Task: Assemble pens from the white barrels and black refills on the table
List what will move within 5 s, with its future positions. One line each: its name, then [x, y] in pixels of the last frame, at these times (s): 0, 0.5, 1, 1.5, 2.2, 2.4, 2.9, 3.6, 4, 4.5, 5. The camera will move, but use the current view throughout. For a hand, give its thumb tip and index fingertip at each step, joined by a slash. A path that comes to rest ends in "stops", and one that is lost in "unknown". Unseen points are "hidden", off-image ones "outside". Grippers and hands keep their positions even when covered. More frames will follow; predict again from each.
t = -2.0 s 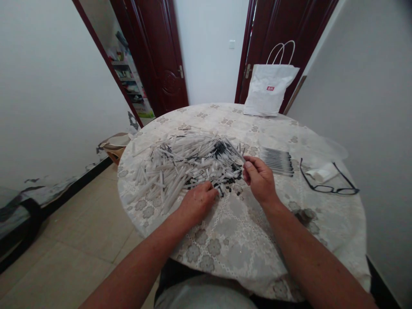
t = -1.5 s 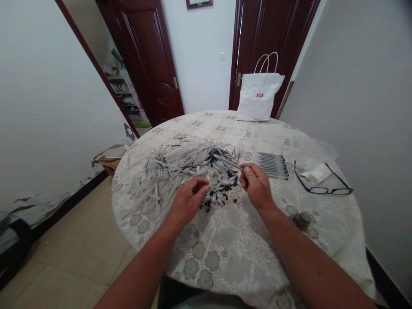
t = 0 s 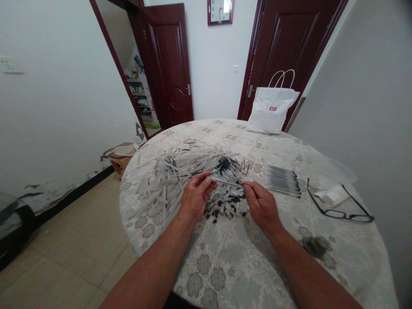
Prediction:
white pen with black refill: [227, 182] [223, 184] [227, 186] [261, 188] [272, 189] [275, 192] [285, 199] stops
left hand: [210, 179]/[208, 174] [211, 177]/[209, 175] [217, 180]/[216, 178] [225, 192]/[227, 190] [222, 192]/[223, 192] [222, 193]/[223, 192] [223, 195]/[224, 193] [231, 203]/[232, 199] [225, 198]/[228, 194] [222, 190]/[223, 186] [217, 185]/[217, 183]
right hand: [246, 188]/[240, 186] [235, 196]/[230, 190] [236, 195]/[231, 196] [272, 195]/[271, 196] [278, 192]/[279, 191] [268, 193]/[267, 193] [251, 197]/[252, 197] [233, 196]/[233, 197] [242, 191]/[239, 190] [250, 192]/[250, 191] [261, 185]/[257, 184]

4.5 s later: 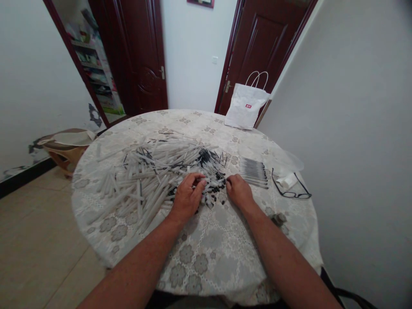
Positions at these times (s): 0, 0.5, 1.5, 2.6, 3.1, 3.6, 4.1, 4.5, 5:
black pen refill: hidden [229, 167] [228, 167] [220, 171] [220, 171] [220, 171] [216, 176] [214, 179] [214, 180]
left hand: [204, 182]/[205, 178] [200, 177]/[200, 176] [206, 186]/[204, 181] [160, 225]/[169, 216] [180, 217]/[182, 217] [200, 214]/[204, 208] [177, 164]/[176, 165] [170, 163]/[168, 166] [176, 164]/[172, 164]
right hand: [228, 182]/[228, 181] [239, 176]/[235, 175] [235, 179]/[233, 176] [229, 184]/[228, 181] [229, 185]/[228, 181] [229, 184]/[228, 181] [228, 186]/[226, 186] stops

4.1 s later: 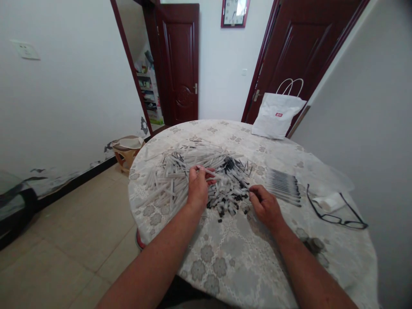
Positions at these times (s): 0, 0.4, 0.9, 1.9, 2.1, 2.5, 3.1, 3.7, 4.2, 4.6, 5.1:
translucent white pen barrel: [207, 172] [206, 171] [207, 171] [236, 190] [236, 192] [227, 181] [224, 177] [224, 181] [227, 183] stops
left hand: [204, 167]/[203, 168] [198, 166]/[196, 168] [203, 167]/[200, 166] [233, 187]/[233, 187] [236, 191]/[236, 191] [224, 177]/[224, 178] [221, 174]/[220, 176] [227, 181]/[222, 179] [229, 182]/[225, 181] [231, 184]/[227, 181] [232, 184]/[228, 183]
right hand: [251, 194]/[250, 194] [250, 196]/[247, 196] [249, 196]/[246, 195] [250, 199]/[246, 195] [248, 202]/[245, 197] [256, 188]/[254, 188] [251, 194]/[251, 193] [244, 191]/[244, 188] stops

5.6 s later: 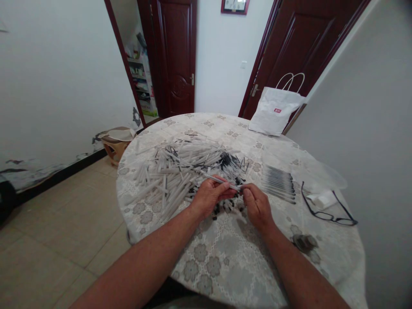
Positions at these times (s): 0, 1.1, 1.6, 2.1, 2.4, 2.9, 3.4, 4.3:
translucent white pen barrel: [222, 182] [222, 182] [222, 183] [223, 182] [222, 182] [223, 182] [238, 175] [247, 172]
left hand: [231, 184]/[226, 184] [230, 185]/[226, 184] [230, 185]/[225, 184] [231, 185]/[226, 184] [231, 185]/[226, 185] [231, 184]/[228, 185] [229, 190]/[230, 189] [221, 201]/[223, 199]
right hand: [243, 192]/[241, 193] [241, 192]/[239, 195] [240, 191]/[239, 199] [242, 192]/[240, 200] [241, 192]/[241, 203] [242, 192]/[242, 202] [251, 188]/[247, 185] [260, 186]/[256, 181]

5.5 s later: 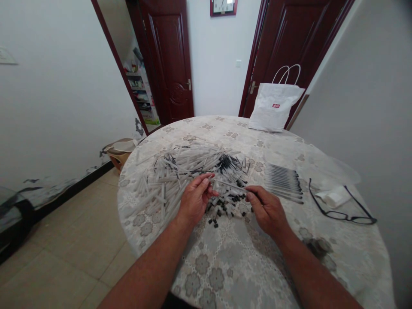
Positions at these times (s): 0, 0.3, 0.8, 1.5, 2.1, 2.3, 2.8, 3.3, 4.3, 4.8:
translucent white pen barrel: [230, 185] [229, 186] [225, 188] [228, 190] [273, 192] [275, 194] [274, 192] [278, 195] [287, 202] [287, 202]
left hand: [210, 180]/[213, 176] [213, 182]/[216, 178] [211, 179]/[211, 178] [218, 181]/[218, 181] [228, 192]/[227, 193] [228, 192]/[226, 195] [225, 191]/[225, 194] [222, 190]/[223, 191] [211, 216]/[212, 215] [162, 218]/[160, 217]
right hand: [250, 195]/[245, 192] [248, 196]/[243, 192] [242, 201]/[236, 196] [238, 198]/[235, 199] [280, 195]/[279, 196] [283, 196]/[282, 196] [278, 194]/[279, 194] [275, 192]/[275, 194] [229, 215]/[228, 209] [226, 215]/[226, 211]

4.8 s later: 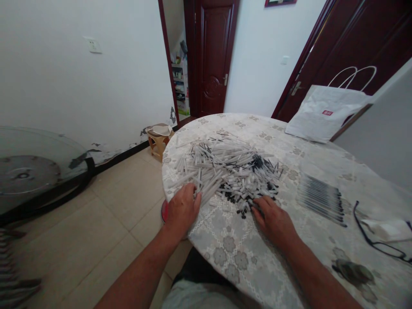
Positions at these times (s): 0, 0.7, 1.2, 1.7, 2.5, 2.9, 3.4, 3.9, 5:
translucent white pen barrel: hidden [204, 182] [214, 200] [268, 195] [248, 170] [251, 172] [238, 166] [239, 169] [261, 192]
black pen refill: hidden hidden hidden [275, 192] [271, 182] [276, 177] [265, 185] [266, 188] hidden
left hand: [199, 194]/[197, 193] [201, 192]/[202, 193] [217, 197]/[217, 198] [257, 204]/[259, 196] [252, 177]/[249, 174] [248, 178]/[249, 171] [237, 165]/[236, 164] [230, 161]/[231, 162] [264, 190]/[264, 193]
right hand: [255, 208]/[253, 205] [254, 209]/[253, 206] [252, 209]/[251, 204] [264, 205]/[262, 202] [275, 198]/[272, 195] [282, 195]/[279, 193] [278, 196]/[275, 198] [279, 196]/[277, 198] [274, 208]/[272, 205]

